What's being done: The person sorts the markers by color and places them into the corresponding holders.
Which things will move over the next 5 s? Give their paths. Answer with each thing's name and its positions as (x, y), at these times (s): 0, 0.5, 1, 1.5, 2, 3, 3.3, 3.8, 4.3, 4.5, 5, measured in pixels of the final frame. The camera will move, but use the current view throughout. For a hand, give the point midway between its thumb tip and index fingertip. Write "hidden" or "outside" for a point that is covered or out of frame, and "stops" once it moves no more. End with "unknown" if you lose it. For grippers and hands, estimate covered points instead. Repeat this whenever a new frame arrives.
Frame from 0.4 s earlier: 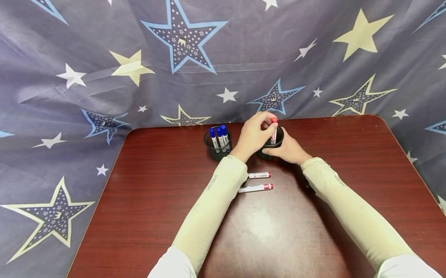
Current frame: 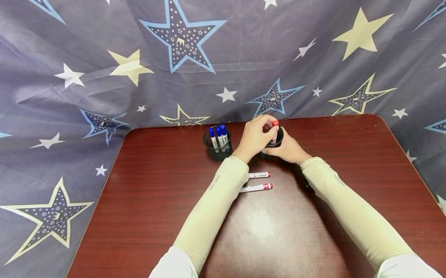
red-capped white marker: (252, 176) (252, 176) (252, 176) (252, 176) (252, 176) (252, 176) (252, 176) (248, 174) (249, 172) (246, 169) (242, 164)
left hand: (271, 126) (273, 128) (275, 125) (276, 124) (268, 122) (224, 172) (220, 177) (222, 176) (226, 169) (228, 163) (237, 153)

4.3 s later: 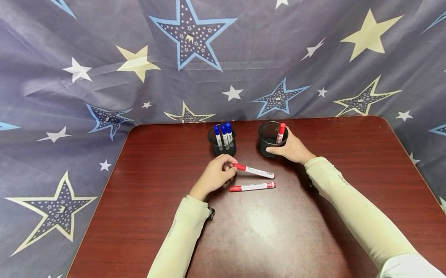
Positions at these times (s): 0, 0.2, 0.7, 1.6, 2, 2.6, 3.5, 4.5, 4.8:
red-capped white marker: (254, 171) (251, 167) (248, 162) (262, 124) (269, 129) (271, 134) stops
left hand: (231, 167) (232, 161) (242, 152) (256, 112) (264, 119) (267, 126) (269, 125) (265, 122) (253, 129)

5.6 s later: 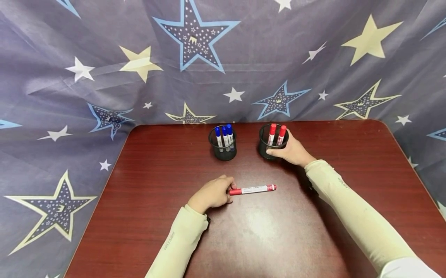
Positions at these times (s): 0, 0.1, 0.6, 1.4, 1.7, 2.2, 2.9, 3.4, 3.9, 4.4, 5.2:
red-capped white marker: (253, 189) (253, 191) (253, 183) (237, 166) (246, 153) (258, 123) (263, 128) (264, 133) stops
left hand: (227, 194) (227, 195) (229, 182) (237, 156) (243, 141) (254, 111) (258, 116) (260, 123) (261, 123) (262, 123) (260, 119)

